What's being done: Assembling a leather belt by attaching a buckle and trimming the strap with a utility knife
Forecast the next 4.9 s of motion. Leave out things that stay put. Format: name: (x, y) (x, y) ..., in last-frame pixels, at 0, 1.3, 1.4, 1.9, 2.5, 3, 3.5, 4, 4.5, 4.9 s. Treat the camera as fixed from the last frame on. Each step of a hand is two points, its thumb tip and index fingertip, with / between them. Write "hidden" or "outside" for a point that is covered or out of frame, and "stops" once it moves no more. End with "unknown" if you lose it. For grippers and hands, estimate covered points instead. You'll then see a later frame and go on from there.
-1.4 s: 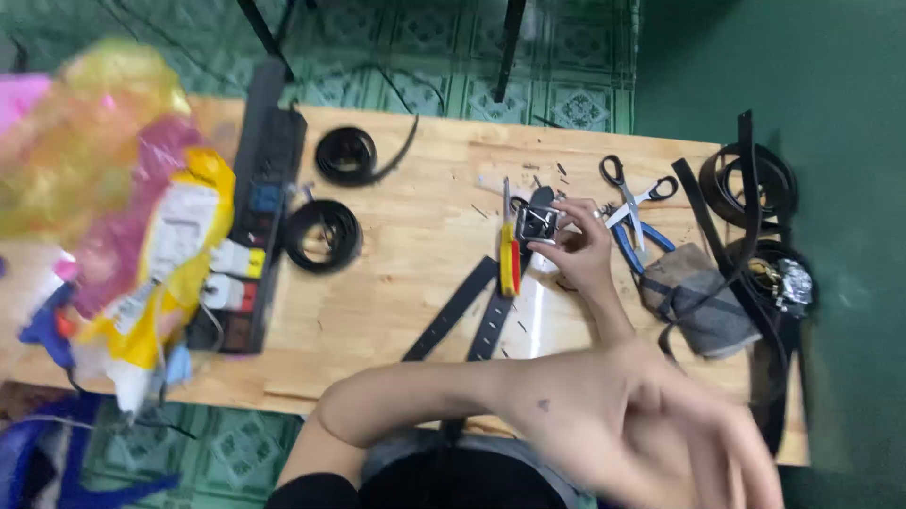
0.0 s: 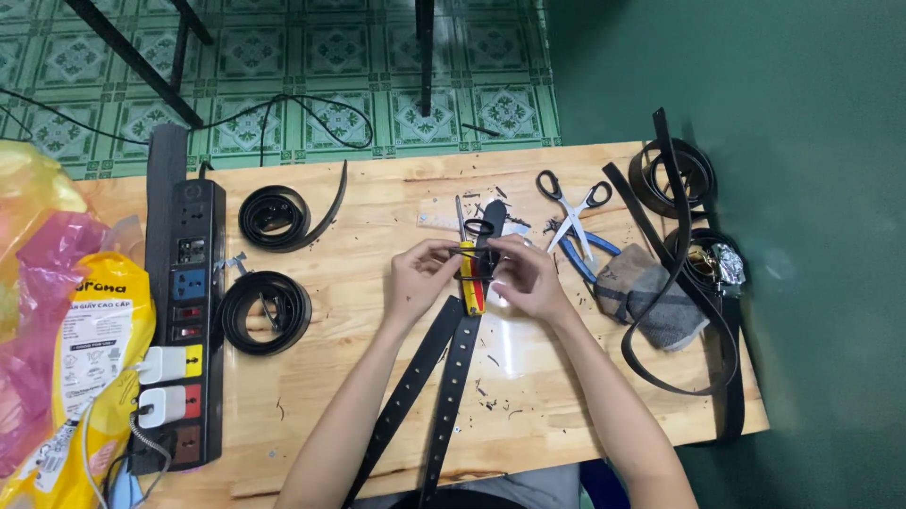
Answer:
metal belt buckle: (473, 260) (455, 252) (455, 249) (454, 260) (449, 260) (447, 264) (447, 276) (444, 276) (432, 254) (466, 270)
short black leather tab: (495, 256) (505, 247) (506, 245) (501, 250) (503, 255) (505, 259) (497, 257) (533, 239) (511, 266) (499, 277)
left hand: (462, 261)/(457, 246) (446, 248)/(442, 243) (444, 246)/(441, 241) (466, 279)/(457, 243) (464, 271)/(458, 255) (466, 271)/(445, 262) (463, 268)/(440, 264) (460, 266)/(434, 265) (431, 240)/(418, 234) (457, 264)/(464, 248)
right hand: (483, 282)/(484, 242) (507, 244)/(507, 235) (507, 244)/(507, 236) (493, 253)/(493, 241) (491, 252)/(494, 246) (487, 259)/(493, 251) (487, 258)/(492, 247) (521, 236)/(529, 233) (495, 256)/(494, 255) (480, 273)/(479, 263)

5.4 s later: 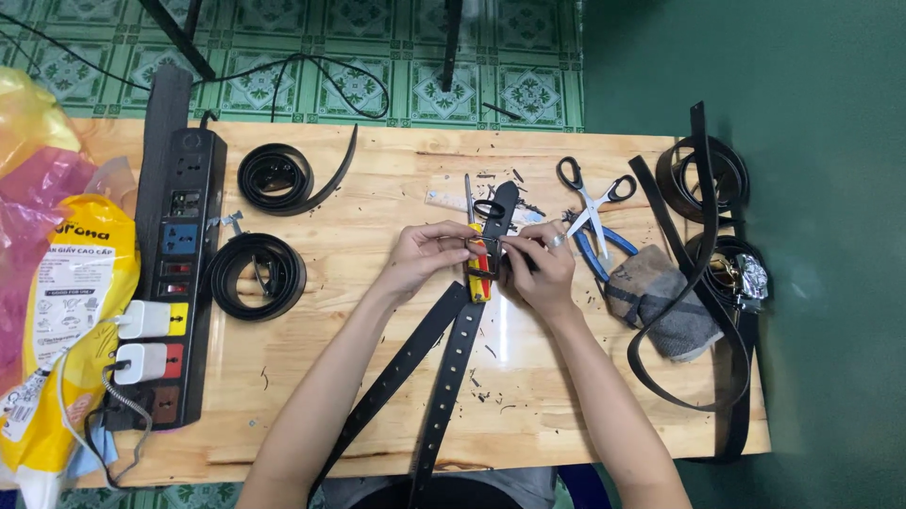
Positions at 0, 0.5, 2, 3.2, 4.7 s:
metal belt buckle: (480, 259) (485, 254) (492, 257) (488, 250) (472, 227)
left hand: (471, 259)/(475, 236) (476, 262)/(472, 227) (479, 261)/(473, 235) (476, 257)/(472, 228) (468, 246)/(460, 205)
right hand: (506, 239)/(502, 238) (495, 248)/(497, 252) (487, 263)/(489, 242) (477, 276)/(487, 224) (521, 269)/(507, 270)

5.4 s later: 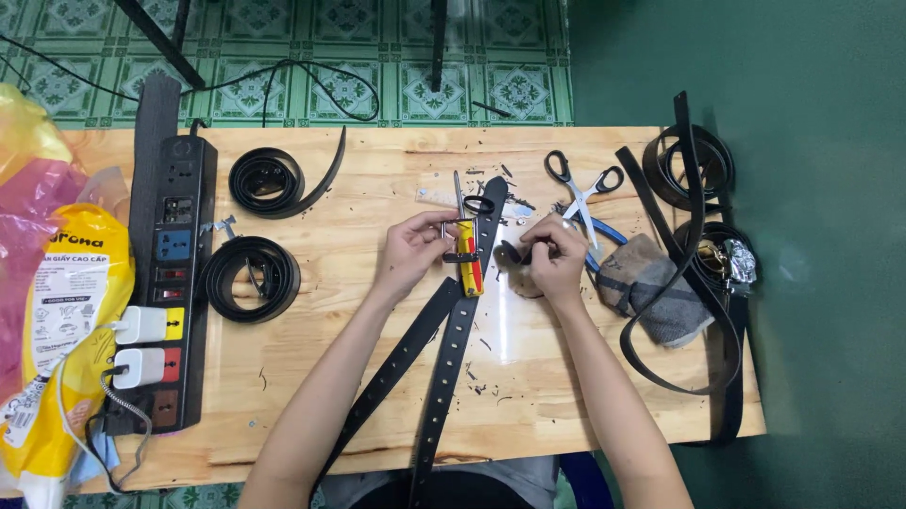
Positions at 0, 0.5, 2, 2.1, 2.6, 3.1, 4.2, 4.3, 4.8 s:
metal belt buckle: (459, 240) (457, 242) (447, 250) (447, 249) (456, 261) (457, 256) (460, 257) (460, 259) (458, 274)
short black leather tab: (514, 254) (509, 248) (507, 219) (505, 222) (494, 224) (491, 231) (490, 233) (487, 236) (484, 239)
left hand: (458, 242)/(458, 213) (450, 229)/(453, 217) (451, 233)/(451, 207) (451, 234)/(450, 206) (462, 245)/(461, 217) (459, 241)/(462, 227) (465, 254)/(464, 225) (465, 253)/(465, 228) (470, 256)/(469, 241)
right hand: (539, 238)/(521, 244) (517, 241)/(498, 238) (506, 236)/(521, 220) (505, 237)/(527, 208) (496, 246)/(506, 208) (496, 246)/(502, 214) (488, 254)/(497, 213) stops

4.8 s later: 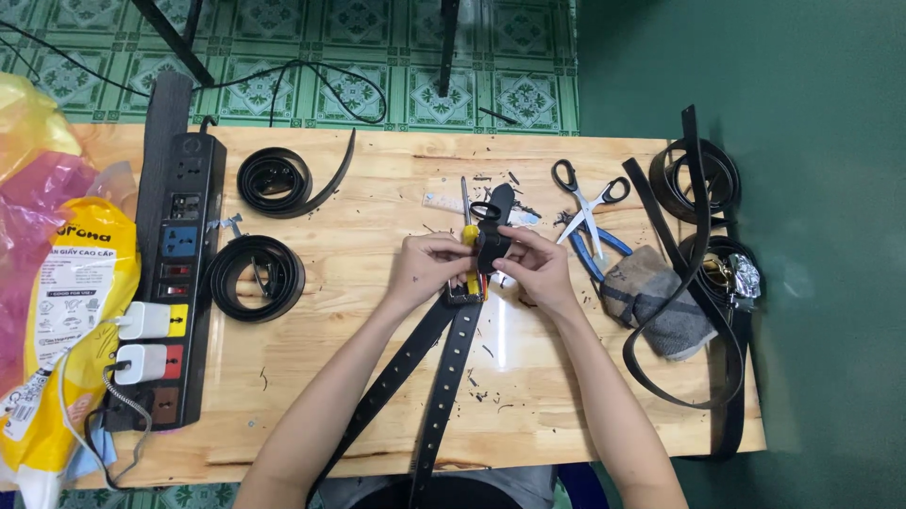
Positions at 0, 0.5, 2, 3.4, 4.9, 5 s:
metal belt buckle: (463, 281) (460, 287) (473, 271) (476, 268) (490, 263) (490, 263)
short black leather tab: (490, 247) (478, 257) (484, 254) (493, 245) (507, 238) (506, 238)
right hand: (493, 264)/(500, 228) (481, 267)/(484, 238) (490, 252)/(496, 247) (491, 255)/(494, 254) (511, 240)/(522, 237) (510, 239)/(520, 235)

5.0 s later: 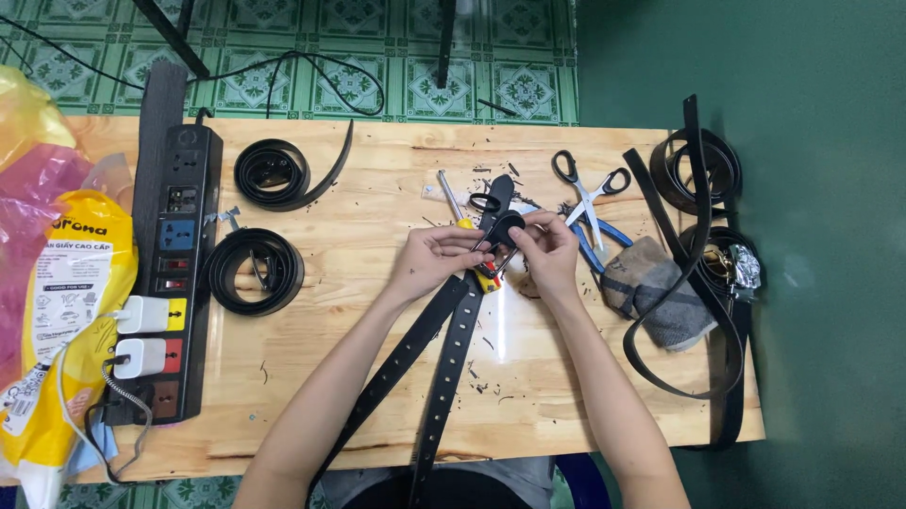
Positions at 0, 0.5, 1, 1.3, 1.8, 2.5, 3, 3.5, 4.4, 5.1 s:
metal belt buckle: (491, 254) (488, 263) (484, 265) (483, 265) (486, 252) (491, 254) (480, 269) (483, 265) (471, 267) (478, 271)
short black leather tab: (507, 229) (498, 231) (498, 233) (497, 234) (503, 229) (507, 227) (495, 236) (500, 235) (481, 238) (488, 246)
right hand: (511, 230)/(520, 226) (505, 234)/(516, 232) (507, 231)/(518, 232) (506, 232)/(516, 231) (510, 228)/(520, 229) (516, 226)/(528, 227) (503, 236)/(518, 227) (510, 232)/(531, 211) (480, 253)/(488, 237) (493, 247)/(496, 239)

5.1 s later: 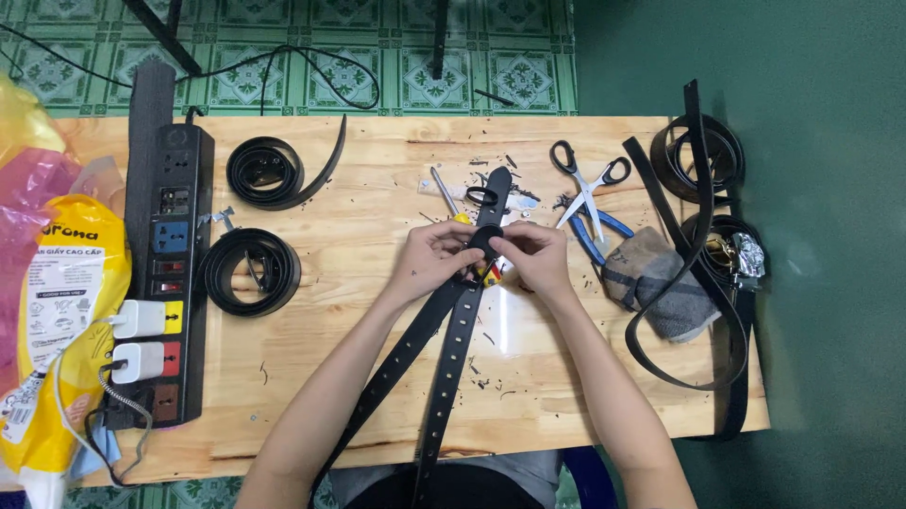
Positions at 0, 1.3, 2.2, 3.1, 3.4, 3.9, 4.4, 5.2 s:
metal belt buckle: (476, 266) (448, 247) (458, 257) hidden hidden hidden hidden hidden
short black leather tab: (486, 240) (440, 211) (461, 227) (486, 246) (490, 246) (487, 245) (485, 244) (492, 235)
left hand: (484, 254)/(482, 231) (442, 225)/(436, 200) (463, 245)/(462, 219) (466, 244)/(487, 247) (471, 241)/(489, 241) (471, 241)/(486, 239) (473, 243)/(479, 245) (476, 243)/(488, 242)
right hand: (490, 241)/(493, 234) (541, 211)/(541, 213) (523, 218)/(524, 219) (505, 232)/(507, 230) (498, 240)/(500, 236) (493, 243)/(494, 239) (496, 242)/(494, 239) (515, 222)/(513, 217)

